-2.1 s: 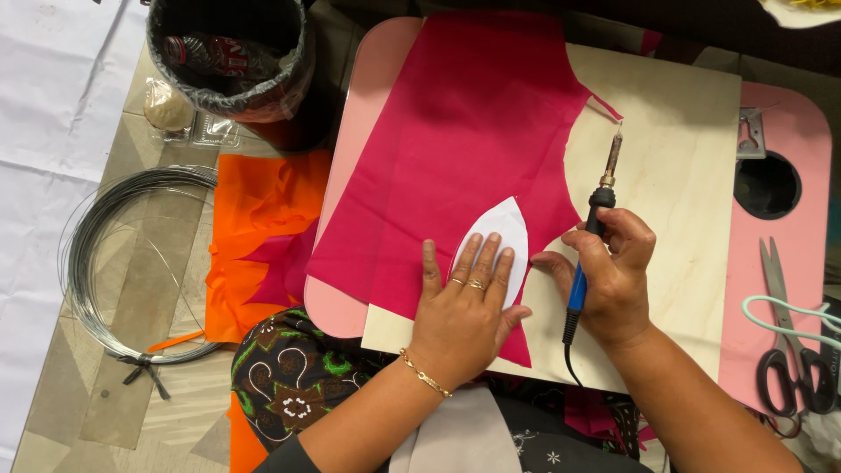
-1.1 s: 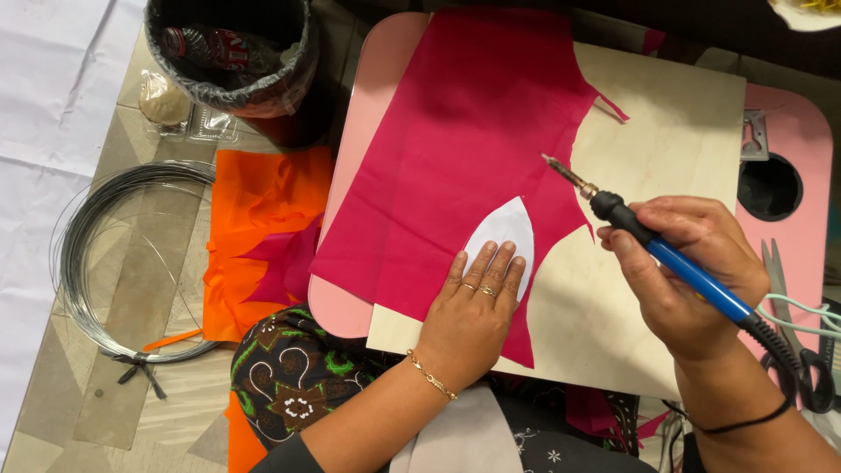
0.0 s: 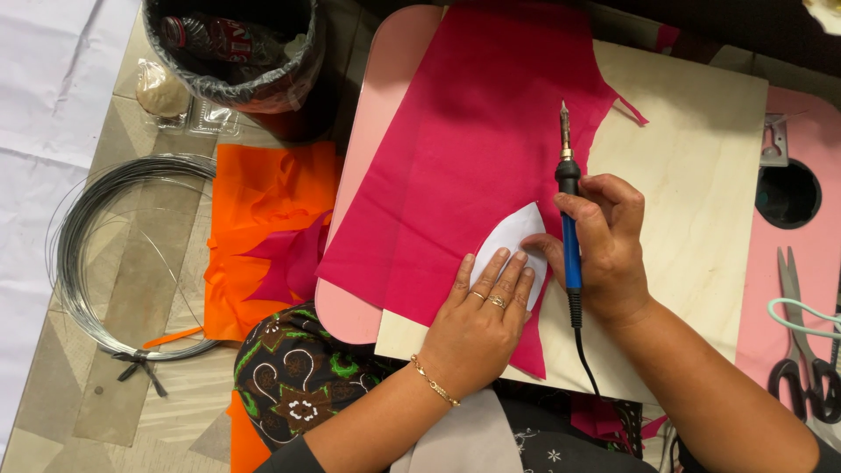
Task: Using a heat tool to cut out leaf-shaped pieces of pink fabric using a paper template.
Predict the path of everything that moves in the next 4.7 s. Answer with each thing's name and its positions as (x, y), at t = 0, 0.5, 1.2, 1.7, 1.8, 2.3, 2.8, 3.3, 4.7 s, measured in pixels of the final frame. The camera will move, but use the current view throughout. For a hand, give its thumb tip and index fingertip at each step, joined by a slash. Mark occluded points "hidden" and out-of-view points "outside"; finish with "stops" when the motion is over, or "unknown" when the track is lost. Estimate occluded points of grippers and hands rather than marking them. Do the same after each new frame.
blue soldering iron: (569, 214) (639, 260) (615, 274) (611, 274) (611, 274) (610, 273) (611, 272) (619, 265) (607, 272)
right hand: (525, 228)/(562, 199) (586, 239)/(615, 236) (552, 262)/(575, 261) (548, 262)/(569, 259) (547, 261)/(570, 260) (548, 260)/(568, 259) (550, 255)/(572, 257) (558, 249)/(580, 247) (549, 254)/(569, 256)

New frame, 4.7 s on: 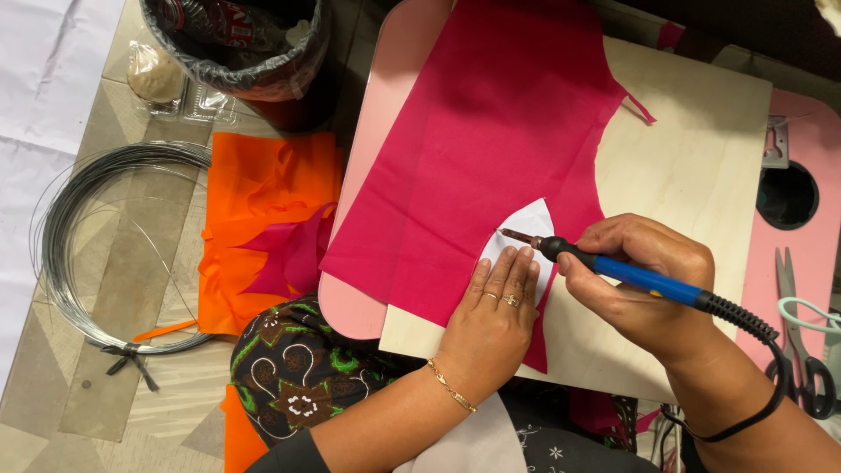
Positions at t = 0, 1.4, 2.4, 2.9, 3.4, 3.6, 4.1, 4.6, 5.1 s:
blue soldering iron: (623, 271) (699, 261) (735, 262) (794, 208) (779, 191) (774, 190) (771, 197) stops
white leaf-shaped paper template: (516, 254) (527, 267) (527, 267) (527, 267) (527, 267) (527, 267) (526, 265) (528, 265) (541, 311)
large pink fabric sheet: (476, 166) (476, 166) (476, 166) (476, 166) (476, 166) (476, 166) (468, 168) (459, 160) (455, 158)
leaf-shaped pink fabric piece: hidden hidden hidden hidden hidden hidden hidden (521, 263) (542, 311)
left hand: (527, 305)/(537, 265) (514, 280)/(489, 221) (538, 293)/(551, 239) (538, 294)/(559, 245) (542, 294)/(560, 243) (543, 291)/(561, 243) (520, 274)/(528, 225) (499, 188)/(519, 148) (505, 187)/(512, 142)
right hand: (563, 252)/(584, 254) (691, 264)/(698, 245) (710, 271)/(740, 247) (795, 214)/(794, 194) (795, 207)/(770, 182) (807, 219)/(783, 182) (527, 302)/(531, 251) (513, 304)/(513, 251) (519, 433)/(530, 332)

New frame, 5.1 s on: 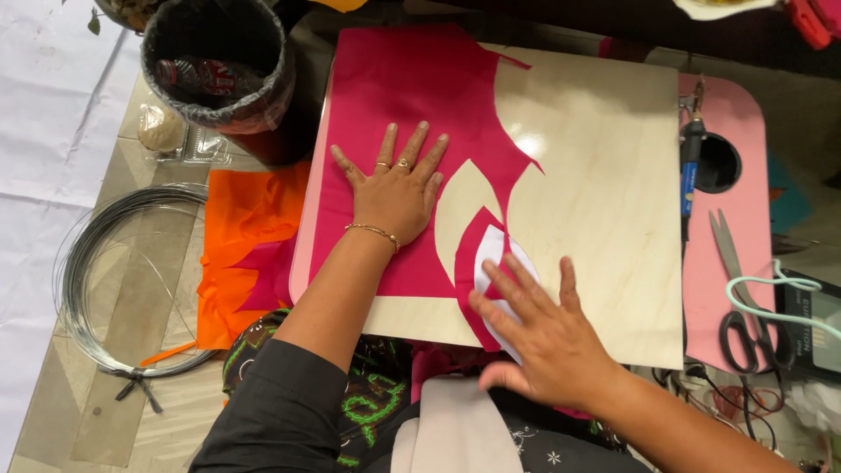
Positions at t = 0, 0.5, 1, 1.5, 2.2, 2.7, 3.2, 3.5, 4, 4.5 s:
white leaf-shaped paper template: (503, 292) (512, 286) (527, 297) (563, 360) (527, 331) (615, 140) outside outside outside outside
large pink fabric sheet: (407, 160) (413, 165) (400, 170) (400, 170) (400, 170) (400, 170) (400, 170) (400, 170) (400, 170) (401, 181)
leaf-shaped pink fabric piece: (480, 273) (509, 288) (521, 340) (471, 337) (555, 335) outside outside outside outside outside
left hand: (441, 173)/(446, 137) (447, 198)/(444, 159) (457, 304)/(460, 309) (459, 342)/(456, 300) (510, 326)/(512, 271) (462, 265)/(452, 212) (453, 268)/(444, 219) (452, 269)/(439, 223) (457, 272)/(449, 222) (464, 272)/(449, 221)
right hand: (472, 389)/(469, 291) (525, 347)/(513, 339) (553, 362)/(551, 357) (641, 431)/(626, 416) (691, 365)/(569, 326) (793, 167)/(782, 223) outside outside outside outside

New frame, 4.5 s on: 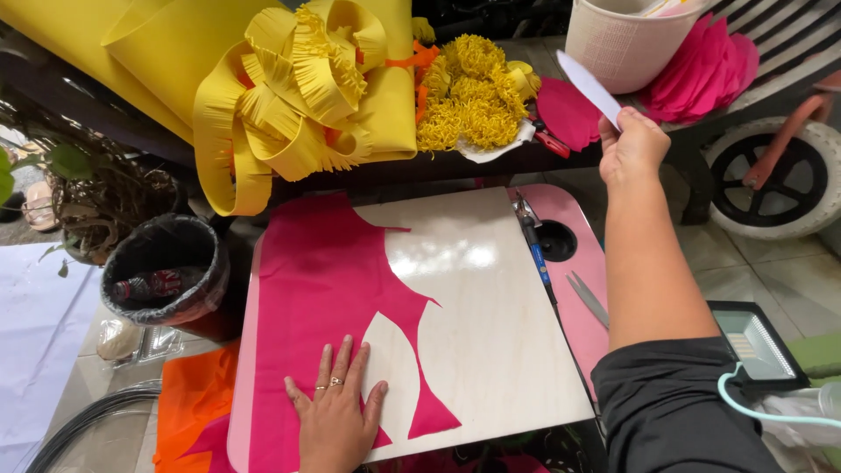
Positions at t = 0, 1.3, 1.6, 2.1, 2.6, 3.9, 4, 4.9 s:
white leaf-shaped paper template: (590, 89) (386, 307) (386, 314) (389, 313) (386, 313) stops
large pink fabric sheet: (322, 322) (343, 349) (343, 350) (335, 351) stops
left hand: (383, 383)/(363, 343) (364, 346)/(336, 315) (380, 353)/(376, 323) (393, 320)/(385, 290) (391, 322)/(376, 289) stops
right hand: (619, 112)/(625, 108) (411, 333)/(410, 318) (439, 340)/(429, 322) (448, 365)/(445, 354) stops

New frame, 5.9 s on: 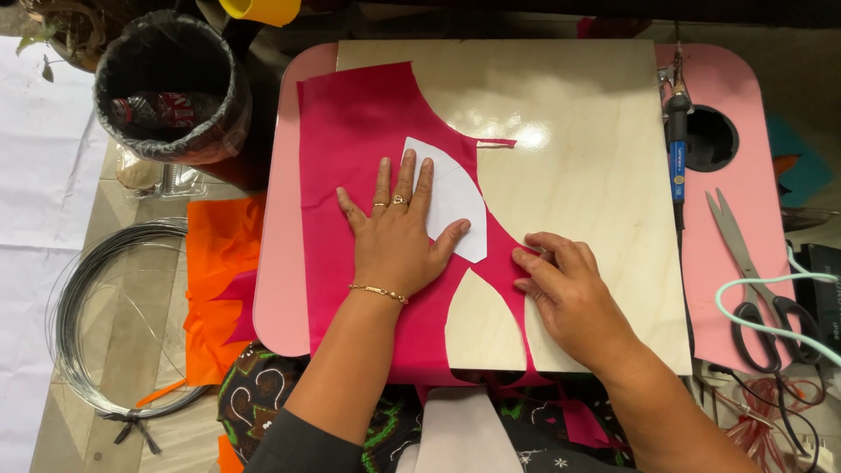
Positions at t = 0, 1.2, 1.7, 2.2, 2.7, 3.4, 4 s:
right hand: (520, 280)/(512, 255) (490, 290)/(479, 256) (719, 161)/(720, 159) (771, 251)/(771, 251) (758, 304)/(770, 278) (750, 323)/(762, 293) (730, 282)/(724, 258)

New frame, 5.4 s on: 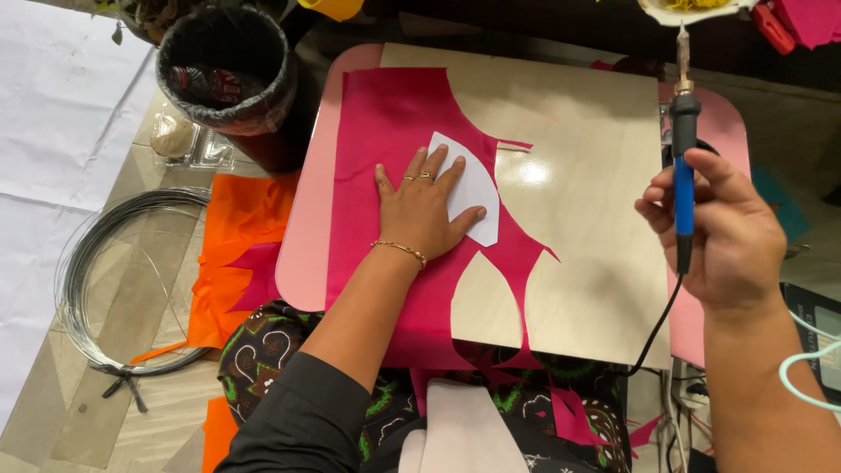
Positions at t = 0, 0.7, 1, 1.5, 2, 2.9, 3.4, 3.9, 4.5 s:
blue soldering iron: (683, 158) (630, 147) (592, 139) (546, 134) (537, 131) (534, 130) (533, 130) (537, 134) (543, 140)
left hand: (482, 211)/(459, 158) (472, 195)/(449, 152) (472, 195)/(447, 150) (472, 195)/(445, 151) (479, 212)/(447, 153) stops
right hand: (680, 211)/(691, 158) (600, 153)/(623, 146) (560, 132)/(569, 122) (507, 134)/(519, 120) (499, 132)/(509, 121) (498, 134)/(504, 124) (496, 134)/(504, 124) (500, 137)/(505, 125) (508, 144)/(512, 131)

